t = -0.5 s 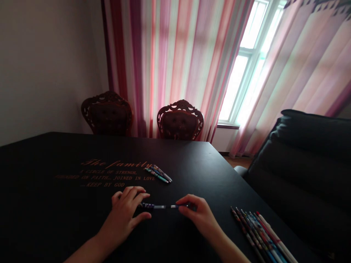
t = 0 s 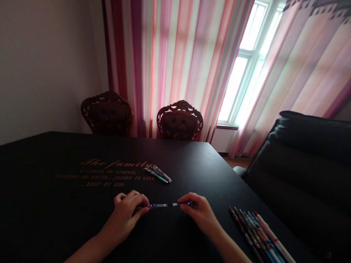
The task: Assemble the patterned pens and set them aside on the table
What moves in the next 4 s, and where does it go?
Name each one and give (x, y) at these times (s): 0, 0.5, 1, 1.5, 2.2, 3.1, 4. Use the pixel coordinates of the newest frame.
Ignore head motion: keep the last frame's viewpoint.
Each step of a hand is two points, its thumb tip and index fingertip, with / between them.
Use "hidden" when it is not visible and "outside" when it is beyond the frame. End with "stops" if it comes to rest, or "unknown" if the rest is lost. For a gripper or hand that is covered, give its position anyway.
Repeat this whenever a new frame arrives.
blue patterned pen: (151, 207) (158, 216) (159, 216) (159, 211) (159, 209) (162, 201) (241, 231)
blue pen grip section: (182, 204) (175, 213) (171, 215) (176, 209) (173, 208) (177, 203) hidden
left hand: (147, 208)/(148, 208) (157, 219)/(155, 219) (157, 219)/(155, 218) (157, 216)/(157, 209) (153, 209)/(153, 211) (143, 192)/(154, 195) (150, 201)/(154, 196)
right hand: (181, 206)/(179, 203) (172, 217)/(172, 213) (175, 209)/(176, 221) (180, 202)/(184, 220) (177, 210)/(176, 210) (178, 206)/(180, 203) (256, 254)/(254, 258)

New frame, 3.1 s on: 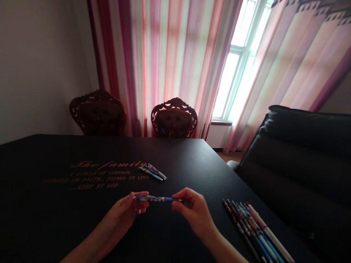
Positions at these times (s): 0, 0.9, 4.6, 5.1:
blue patterned pen: (156, 199) (233, 222) hidden hidden
left hand: (136, 192)/(147, 193) (144, 199)/(148, 194) unknown
right hand: (171, 203)/(173, 200) (246, 241)/(244, 246) unknown

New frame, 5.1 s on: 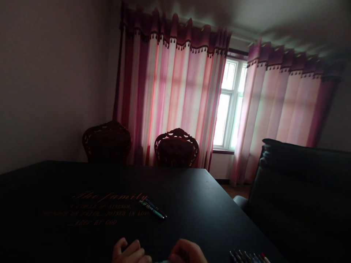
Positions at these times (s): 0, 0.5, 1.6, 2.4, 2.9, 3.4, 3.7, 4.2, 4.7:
gray patterned pen: hidden outside (143, 254) (138, 246) (137, 248) (141, 247) (138, 248) (135, 249) (135, 249)
gray pen grip section: hidden (172, 258) outside (165, 262) (163, 262) outside (170, 257) (182, 238) (178, 248)

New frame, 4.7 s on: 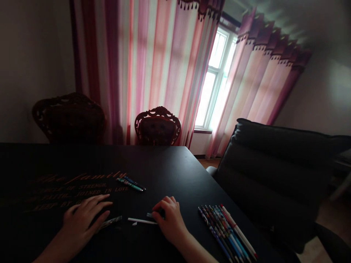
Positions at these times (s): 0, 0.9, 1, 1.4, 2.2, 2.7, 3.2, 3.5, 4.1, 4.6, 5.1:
gray patterned pen: (111, 221) (106, 213) (106, 215) (109, 211) (117, 220) (118, 218) (115, 211) (122, 217) (122, 220) (121, 222) (118, 217)
small white pen clicker piece: (135, 224) (135, 224) (135, 224) (135, 224) (135, 224) (135, 224) (133, 224) (131, 223) (127, 220) (126, 221) hidden
right hand: (155, 214)/(153, 212) (154, 207)/(151, 207) (145, 214)/(143, 213) (118, 233)/(115, 230) (133, 210)/(128, 211) (131, 215)/(125, 213) (136, 229)/(131, 227) (137, 214)/(133, 214) (133, 218)/(126, 218) (131, 218)/(123, 222) (145, 210)/(141, 212)

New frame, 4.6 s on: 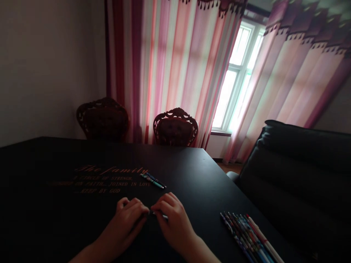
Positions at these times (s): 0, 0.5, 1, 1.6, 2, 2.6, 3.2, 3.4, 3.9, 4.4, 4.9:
gray patterned pen: (148, 213) (146, 208) (145, 204) (148, 208) (149, 211) (142, 202) (146, 208) (146, 209) (149, 211) stops
gray pen grip section: hidden hidden hidden hidden hidden hidden (170, 195) (171, 197) (162, 206) (162, 208) (159, 209)
white pen refill: (164, 216) (164, 216) (163, 204) (162, 206) (162, 210) (151, 194) (157, 203) (158, 202) (156, 208) hidden hidden
left hand: (144, 218)/(150, 216) (142, 213)/(147, 210) (141, 210)/(146, 202) (143, 214)/(149, 209) (138, 217)/(153, 207) (141, 211)/(144, 202) (141, 214)/(149, 205) (142, 214)/(150, 206) (143, 216)/(151, 210) stops
right hand: (158, 210)/(151, 213) (168, 206)/(166, 207) (166, 206)/(163, 207) (168, 207)/(165, 209) (160, 208)/(160, 203) (172, 209)/(171, 208) (172, 198)/(169, 195) (171, 201)/(167, 197) (163, 210)/(159, 206) (157, 211)/(158, 205) (159, 207)/(162, 213)

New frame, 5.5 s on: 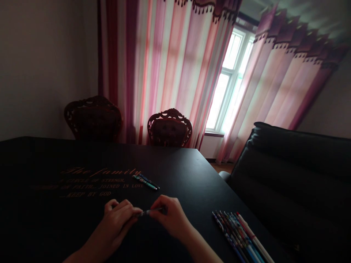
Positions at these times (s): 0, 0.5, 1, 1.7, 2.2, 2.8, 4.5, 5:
gray patterned pen: (141, 214) (145, 199) (141, 202) (201, 216) (223, 234) (220, 230) stops
gray pen grip section: (151, 212) (162, 197) (159, 202) hidden hidden hidden hidden hidden
teal patterned pen: (146, 183) (146, 183) (146, 183) (146, 183) (146, 183) (144, 183) hidden (157, 224)
left hand: (136, 219)/(142, 214) (126, 195)/(137, 195) (124, 200)/(130, 198) (132, 197)/(141, 199) (135, 199)/(143, 202) (142, 217)/(147, 210) unknown
right hand: (150, 215)/(152, 213) (158, 198)/(162, 196) (154, 204)/(157, 203) (214, 230)/(211, 233) (232, 246)/(229, 241) (151, 193)/(150, 184) unknown

